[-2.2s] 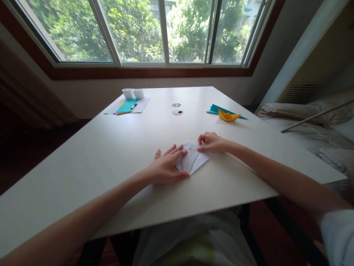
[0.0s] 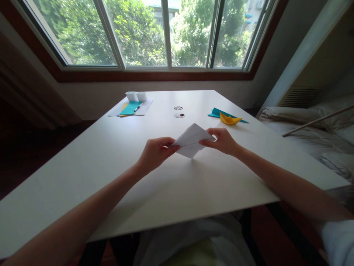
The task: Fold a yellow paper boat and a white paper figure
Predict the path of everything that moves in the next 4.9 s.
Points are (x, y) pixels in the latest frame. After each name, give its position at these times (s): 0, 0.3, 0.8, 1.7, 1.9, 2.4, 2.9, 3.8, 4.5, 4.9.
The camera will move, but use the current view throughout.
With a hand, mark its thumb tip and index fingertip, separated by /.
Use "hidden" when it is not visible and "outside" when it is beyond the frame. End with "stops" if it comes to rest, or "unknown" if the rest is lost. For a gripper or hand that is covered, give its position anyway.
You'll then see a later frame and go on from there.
white folded paper figure: (192, 141) (193, 151) (194, 158) (190, 159) (190, 158) (189, 157) stops
left hand: (180, 147)/(180, 147) (180, 161)/(183, 160) unknown
right hand: (201, 143)/(200, 139) (202, 149)/(199, 150) (210, 153)/(193, 156) (207, 157)/(193, 157) (206, 157)/(193, 158) (203, 163)/(194, 164) (196, 155)/(193, 153) stops

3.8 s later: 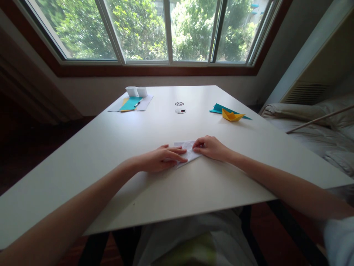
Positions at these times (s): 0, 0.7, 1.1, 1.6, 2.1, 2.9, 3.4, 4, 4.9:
left hand: (176, 162)/(188, 162) (182, 167)/(186, 161) (179, 165)/(188, 163) (197, 181)/(197, 164) (199, 185)/(193, 165) (197, 185)/(192, 163) (196, 186)/(192, 164) (193, 172)/(189, 157) (189, 172)/(188, 155)
right hand: (195, 150)/(193, 151) (195, 150)/(193, 150) (196, 150)/(193, 149) (197, 148)/(194, 148) (197, 148)/(195, 148) (198, 148)/(196, 147) (198, 148)/(196, 147) (198, 148)/(197, 146) (202, 153)/(196, 146)

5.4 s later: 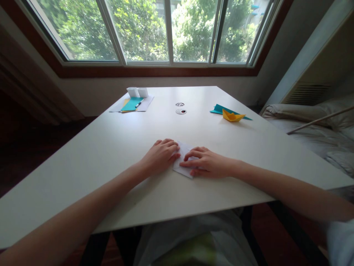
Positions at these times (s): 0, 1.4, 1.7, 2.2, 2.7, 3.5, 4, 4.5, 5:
white folded paper figure: (185, 159) (189, 158) (191, 158) (191, 160) (190, 161) (193, 165) stops
left hand: (179, 153)/(180, 151) (183, 157)/(181, 151) (185, 159)/(184, 149) (186, 159)/(185, 148) (186, 159)/(186, 146) (188, 162)/(193, 152) (188, 162)/(192, 152) (187, 163)/(189, 156) (187, 163)/(190, 157)
right hand: (191, 174)/(180, 167) (195, 155)/(196, 142) (198, 154)/(196, 149) (195, 150)/(191, 149) (195, 159)/(187, 158) (194, 149)/(188, 146) stops

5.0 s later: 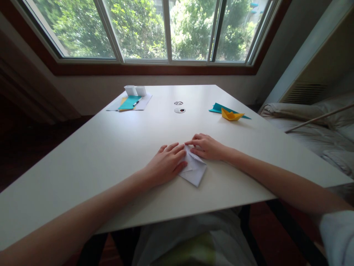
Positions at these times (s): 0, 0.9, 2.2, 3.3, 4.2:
right hand: (191, 150)/(184, 144) (193, 152)/(186, 145) (195, 160)/(191, 153) (195, 164)/(194, 165) (194, 155)/(195, 152)

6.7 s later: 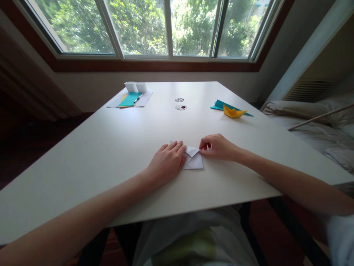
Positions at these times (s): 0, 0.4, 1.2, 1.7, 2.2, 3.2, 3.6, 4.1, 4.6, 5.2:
white folded paper figure: (190, 156) (190, 156) (190, 156) (190, 157) (190, 157) (189, 152) (190, 147) stops
left hand: (186, 156)/(187, 148) (186, 156)/(186, 147) (186, 155)/(190, 148) (185, 157)/(190, 148) (184, 157)/(190, 149) (182, 166)/(185, 157) (182, 157)/(183, 158) (182, 153)/(183, 154) (183, 155)/(177, 160) (186, 158)/(187, 160)
right hand: (202, 151)/(202, 152) (200, 148)/(201, 151) (197, 155)/(194, 155) (197, 152)/(191, 153) (202, 154)/(201, 157) (199, 161)/(196, 158) (199, 158)/(198, 157) (197, 151)/(200, 156) (196, 153)/(197, 154) (196, 154)/(194, 157)

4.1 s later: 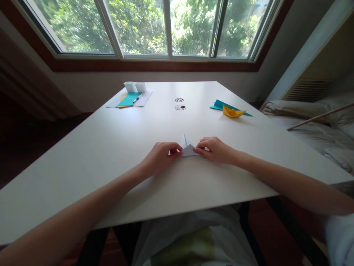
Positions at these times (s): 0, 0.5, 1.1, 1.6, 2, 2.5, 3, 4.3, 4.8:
white folded paper figure: (188, 147) (187, 148) (187, 147) (188, 147) (189, 148) (189, 148) (189, 146) (187, 155) (189, 153)
left hand: (180, 153)/(182, 154) (182, 155)/(176, 160) (184, 158)/(185, 160) (183, 166)/(186, 163) (181, 166)/(186, 163) (174, 164)/(185, 162) (181, 162)/(190, 159) (177, 153)/(184, 152) (176, 156)/(186, 156)
right hand: (195, 151)/(198, 156) (194, 153)/(196, 154) (195, 154)/(192, 157) (199, 161)/(195, 159) (205, 161)/(204, 162) (205, 160)/(208, 162) (198, 159)/(193, 158) (199, 164)/(197, 161) (200, 155)/(193, 152)

